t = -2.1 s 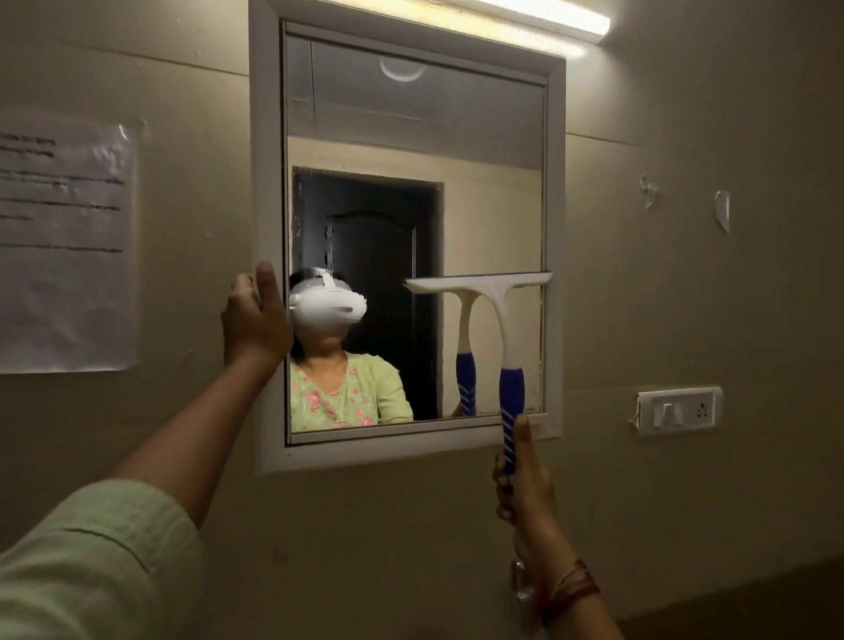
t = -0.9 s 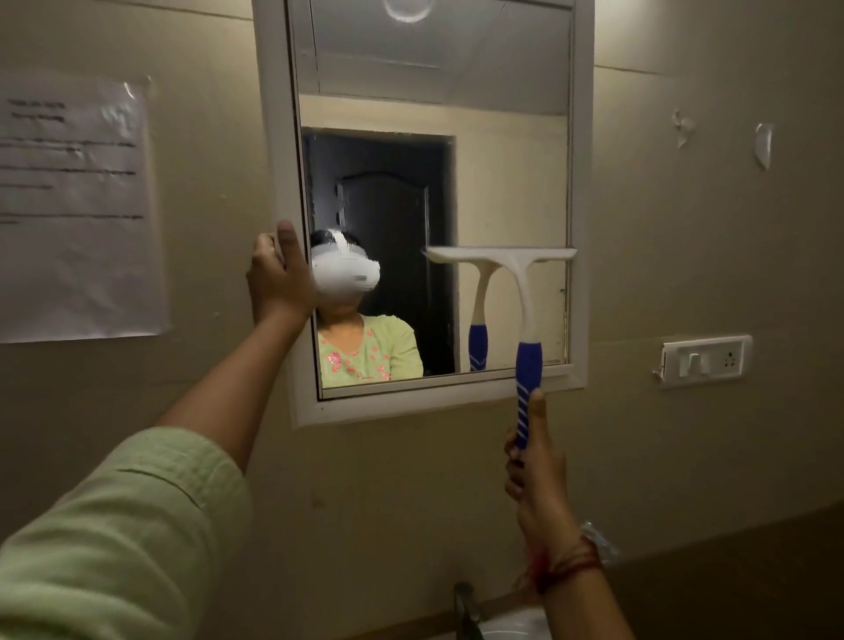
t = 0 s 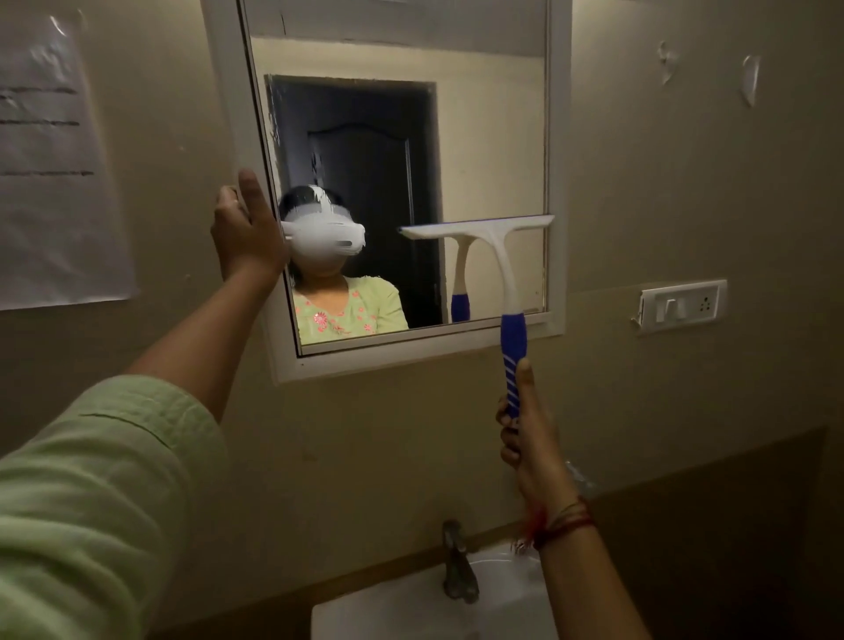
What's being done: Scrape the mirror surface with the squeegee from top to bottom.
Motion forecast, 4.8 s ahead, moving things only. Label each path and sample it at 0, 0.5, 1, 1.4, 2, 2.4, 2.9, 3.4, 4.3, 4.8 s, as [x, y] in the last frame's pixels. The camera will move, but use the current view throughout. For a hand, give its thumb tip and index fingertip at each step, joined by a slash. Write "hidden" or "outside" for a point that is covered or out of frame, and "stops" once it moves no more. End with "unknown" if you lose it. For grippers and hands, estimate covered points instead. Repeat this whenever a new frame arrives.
white squeegee with blue handle: [512, 307] [510, 349] [512, 376] [514, 381] [514, 389] [512, 399] [506, 239] outside outside [360, 28]
right hand: [522, 365]/[497, 405] [517, 401]/[495, 439] [520, 426]/[497, 465] [524, 434]/[503, 471] [521, 442]/[501, 484] [523, 453]/[500, 487] [497, 313]/[464, 318] [375, 53]/[339, 84] [372, 47]/[340, 106] [385, 99]/[356, 147]

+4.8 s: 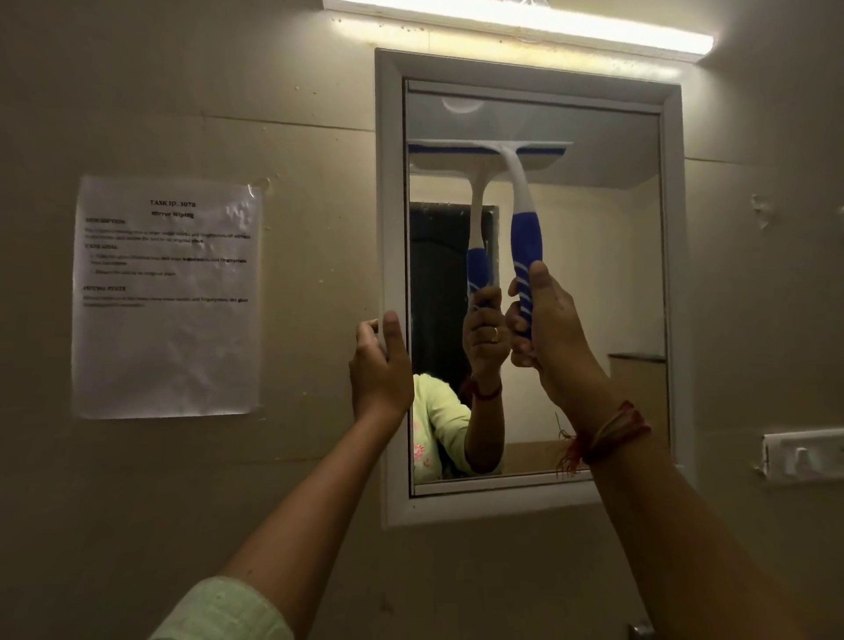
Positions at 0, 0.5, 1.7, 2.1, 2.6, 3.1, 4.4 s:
white squeegee with blue handle: [525, 211] [523, 247] [522, 398] [521, 448] [520, 529] [524, 584] [628, 240]
right hand: [535, 263]/[510, 305] [495, 306]/[456, 330] [529, 463]/[502, 481] [525, 514]/[503, 531] [529, 600]/[511, 629] outside [631, 302]/[590, 321]

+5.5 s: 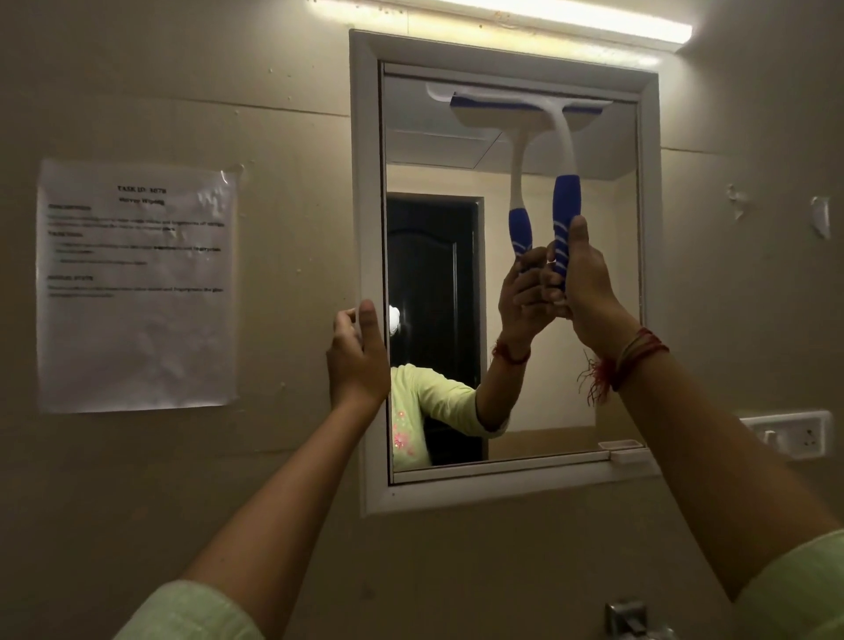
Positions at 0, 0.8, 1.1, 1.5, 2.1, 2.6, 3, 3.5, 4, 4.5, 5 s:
white squeegee with blue handle: [567, 174] [578, 223] [577, 258] [577, 299] [577, 354] [569, 425] [571, 485] [575, 536] [576, 559] [579, 576] [631, 523]
right hand: [570, 218]/[529, 271] [592, 255]/[559, 303] unknown

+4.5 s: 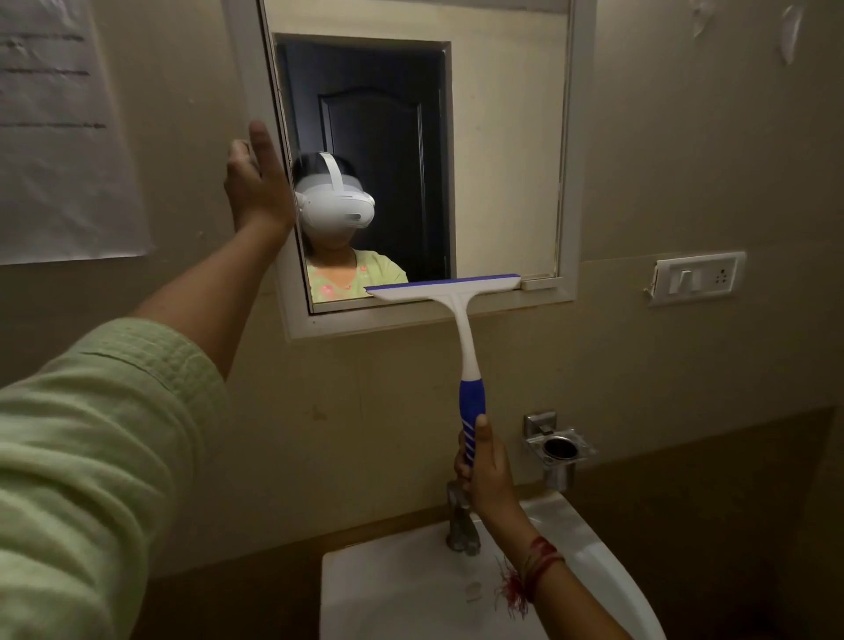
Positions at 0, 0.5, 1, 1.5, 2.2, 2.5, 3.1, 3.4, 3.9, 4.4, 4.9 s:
white squeegee with blue handle: [471, 371] [505, 318] outside outside outside outside [529, 20] [526, 46] [526, 101] [523, 146] [528, 199]
right hand: [476, 419]/[456, 443] [514, 370]/[480, 406] [540, 54]/[497, 112] outside/[498, 24] outside/[510, 49] [553, 11]/[516, 79] [548, 75]/[512, 131] [543, 101]/[508, 152] [543, 151]/[508, 195] [535, 192]/[502, 233] [539, 243]/[511, 284]

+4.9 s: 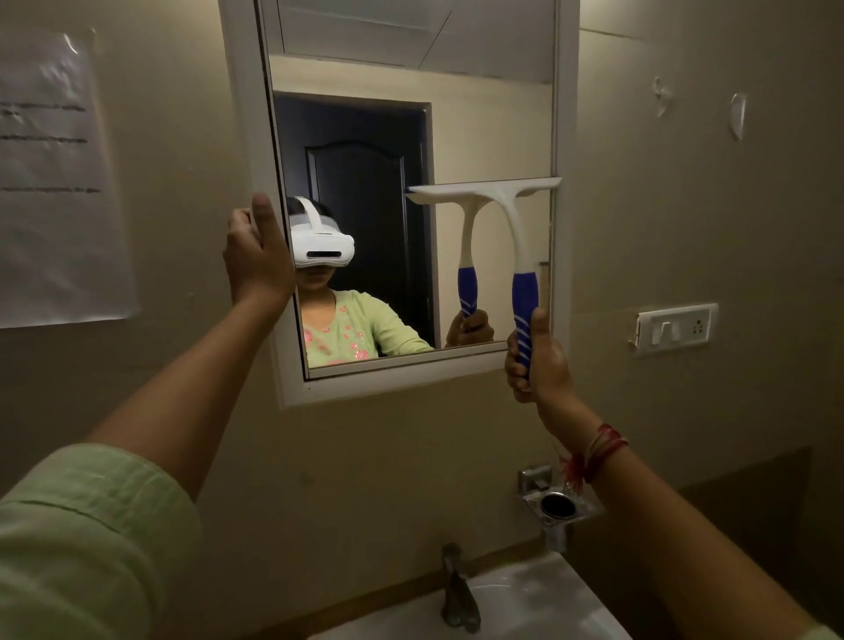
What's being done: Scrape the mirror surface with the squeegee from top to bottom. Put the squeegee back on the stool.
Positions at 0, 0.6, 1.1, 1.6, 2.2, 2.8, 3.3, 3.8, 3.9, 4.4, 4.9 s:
white squeegee with blue handle: [525, 267] [531, 331] [529, 372] [528, 411] [532, 423] [505, 470] [408, 563] outside outside outside outside
left hand: [253, 195]/[267, 224] [253, 193]/[266, 223] [255, 195]/[271, 230] [255, 197]/[270, 231] [251, 192]/[262, 216] [198, 306]/[220, 314] [98, 578]/[146, 563] outside outside outside outside
right hand: [536, 308]/[510, 347] [549, 381]/[519, 409] [542, 425]/[515, 450] [545, 465]/[517, 489] [550, 470]/[530, 508] [552, 544]/[521, 559] [447, 608]/outside outside outside outside outside

